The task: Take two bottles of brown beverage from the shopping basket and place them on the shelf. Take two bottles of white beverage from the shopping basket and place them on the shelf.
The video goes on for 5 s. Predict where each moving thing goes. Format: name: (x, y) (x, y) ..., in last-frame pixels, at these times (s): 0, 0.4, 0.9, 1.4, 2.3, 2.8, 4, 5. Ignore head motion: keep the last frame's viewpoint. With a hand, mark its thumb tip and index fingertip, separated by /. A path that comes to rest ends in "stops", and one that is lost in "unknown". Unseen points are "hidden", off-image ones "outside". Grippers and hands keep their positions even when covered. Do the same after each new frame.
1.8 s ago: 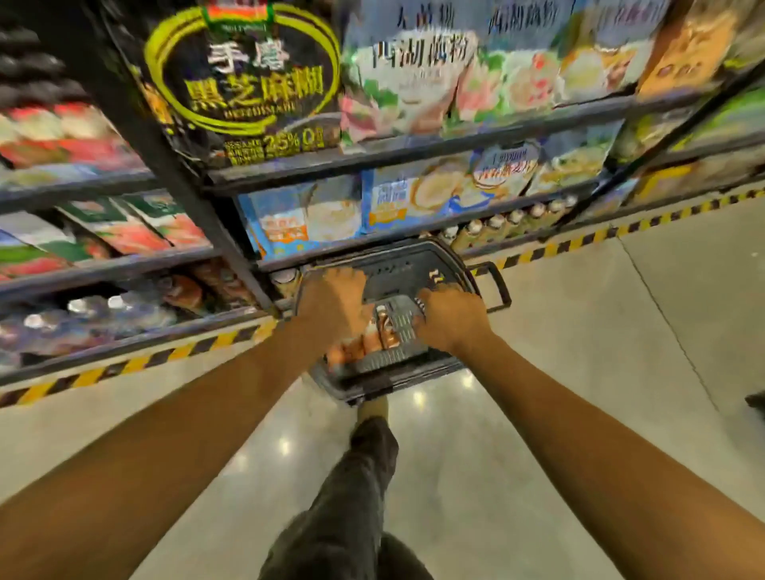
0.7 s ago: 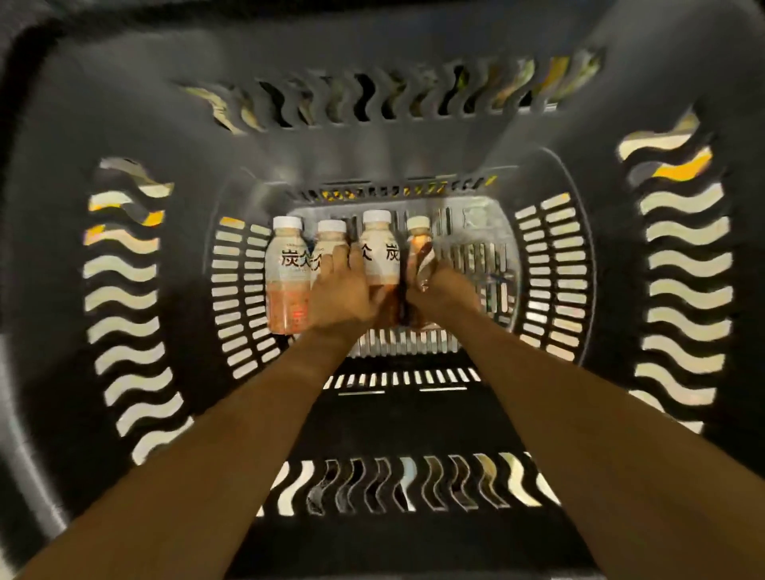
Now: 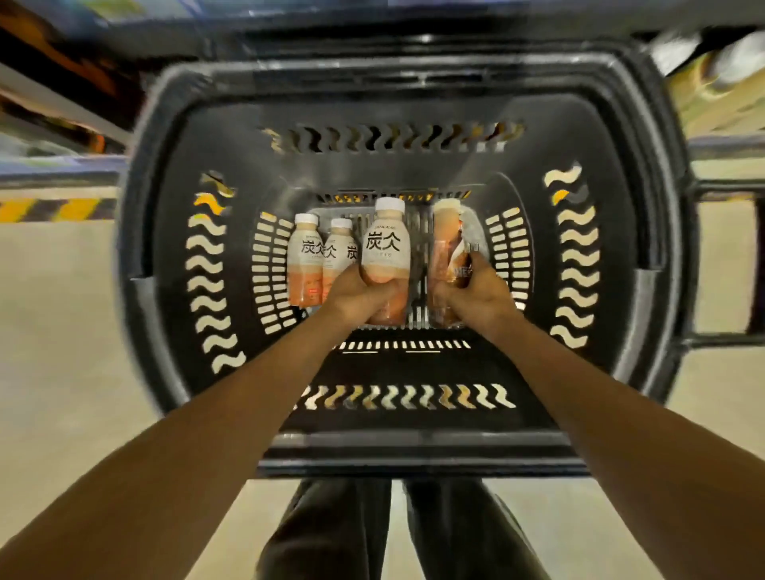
white and orange latte bottle: (386, 262) outside hidden hidden hidden hidden hidden hidden

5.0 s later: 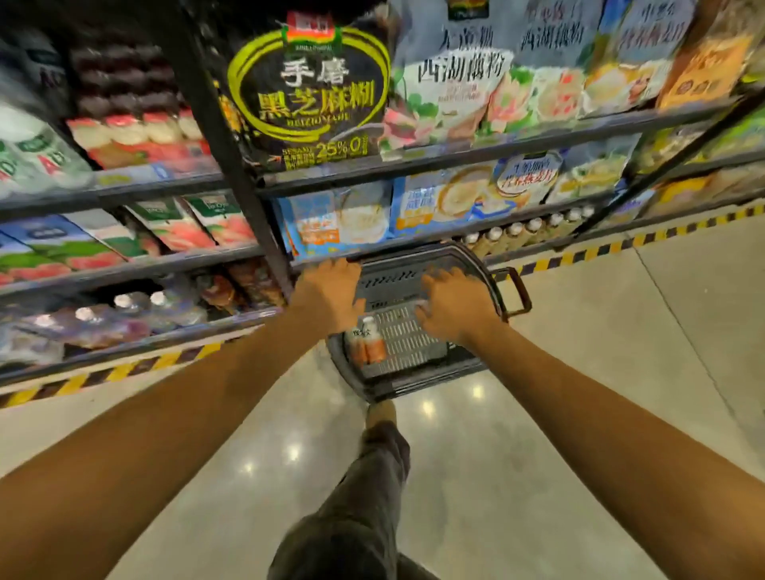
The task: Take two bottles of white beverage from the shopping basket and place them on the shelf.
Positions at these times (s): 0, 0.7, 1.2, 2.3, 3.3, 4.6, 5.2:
white and orange latte bottle: (356, 344) (356, 344) (354, 340) (396, 315) hidden hidden hidden
white and orange latte bottle: (373, 340) (373, 340) (375, 338) (425, 305) hidden hidden hidden
left hand: (366, 295)/(353, 264) (377, 342)/(367, 329) (364, 345)/(351, 332) (411, 314)/(402, 305) unknown
right hand: (414, 302)/(424, 276) (385, 330)/(388, 324) (371, 345)/(374, 343) (425, 313)/(422, 302) unknown

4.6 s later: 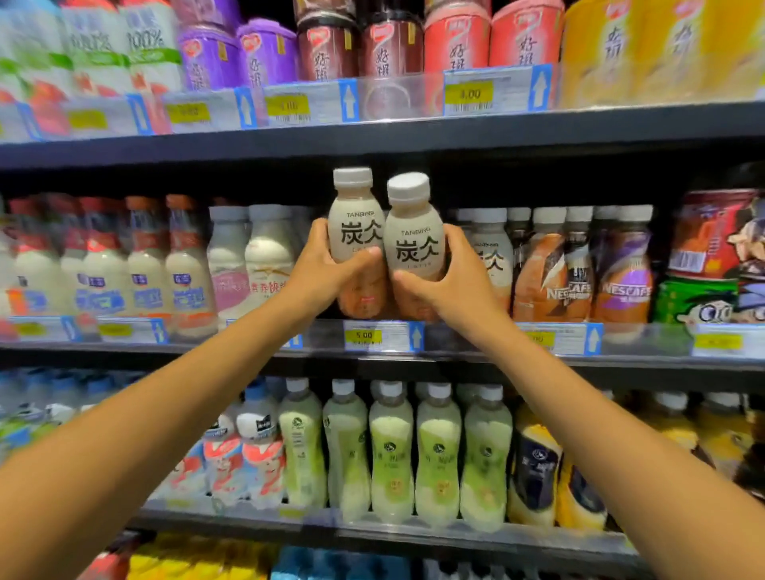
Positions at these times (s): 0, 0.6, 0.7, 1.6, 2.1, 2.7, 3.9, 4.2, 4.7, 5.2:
white and orange latte bottle: (357, 243) (363, 267) (362, 267) (371, 270) stops
white and orange latte bottle: (415, 246) (412, 269) (410, 269) (419, 264) stops
left hand: (376, 252)/(349, 228) (376, 280)/(366, 271) (372, 282)/(351, 268) (501, 318)/(467, 282) (514, 270)/(488, 220) (516, 247)/(479, 237) (497, 273)/(477, 210) (498, 272)/(479, 197) (477, 285)/(456, 253) (371, 273)/(353, 219)
right hand: (395, 273)/(424, 235) (396, 285)/(430, 273) (396, 285)/(431, 277) (547, 311)/(566, 289) (555, 275)/(572, 255) (527, 245)/(539, 201) (512, 263)/(538, 230) (518, 263)/(539, 224) (543, 270)/(551, 247) (432, 254)/(443, 215)

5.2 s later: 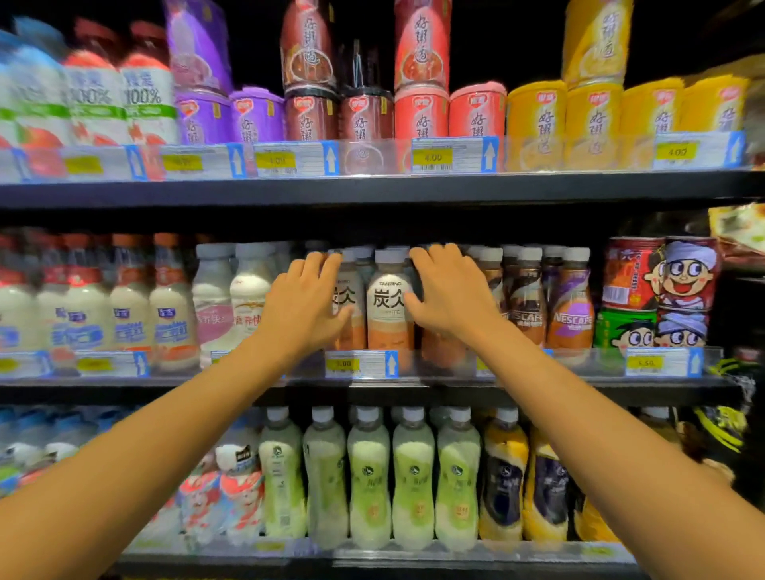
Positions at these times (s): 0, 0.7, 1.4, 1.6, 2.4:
left hand: (349, 306)/(332, 257) (356, 305)/(337, 263) (366, 304)/(344, 244) (369, 305)/(343, 249) (445, 338)/(447, 275)
right hand: (404, 289)/(413, 254) (385, 305)/(393, 238) (383, 302)/(409, 242) (386, 303)/(408, 245) (488, 310)/(506, 272)

